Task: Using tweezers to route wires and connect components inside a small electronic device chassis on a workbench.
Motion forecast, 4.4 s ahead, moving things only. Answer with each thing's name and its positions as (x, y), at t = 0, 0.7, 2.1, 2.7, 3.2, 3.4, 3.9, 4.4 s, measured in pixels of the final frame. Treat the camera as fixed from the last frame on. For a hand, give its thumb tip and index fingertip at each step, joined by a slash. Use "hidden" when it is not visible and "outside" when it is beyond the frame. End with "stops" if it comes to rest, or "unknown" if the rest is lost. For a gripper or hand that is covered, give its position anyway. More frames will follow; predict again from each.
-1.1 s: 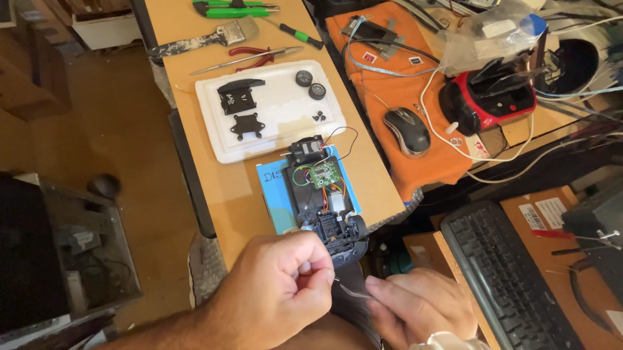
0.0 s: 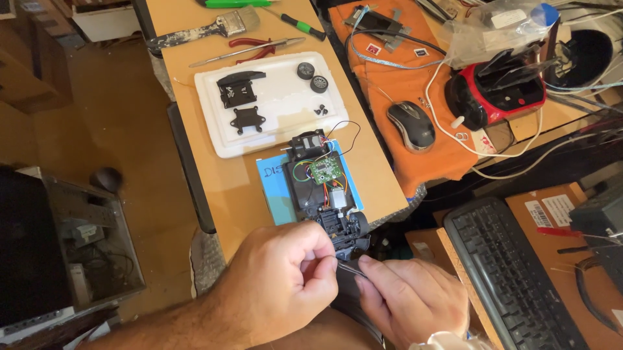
curved metal tweezers: (354, 270) (355, 264) (377, 261) (384, 256) (382, 300) (358, 340) (343, 343) (368, 308)
tiny metal part: hidden hidden hidden (358, 274) (348, 283) (345, 293) (344, 300) (344, 307)
left hand: (325, 260)/(321, 268) (326, 255)/(324, 262) (349, 267)/(344, 268) (350, 276)/(351, 272) (337, 287)/(340, 287) (339, 295)/(336, 299) (335, 293)/(333, 298) (333, 308)/(330, 309)
right hand: (360, 275)/(361, 261) (361, 271)/(364, 256) (358, 275)/(361, 279) (358, 276)/(371, 280) (354, 296)/(365, 288) (351, 296)/(357, 292) (340, 305)/(350, 295) (339, 316)/(345, 298)

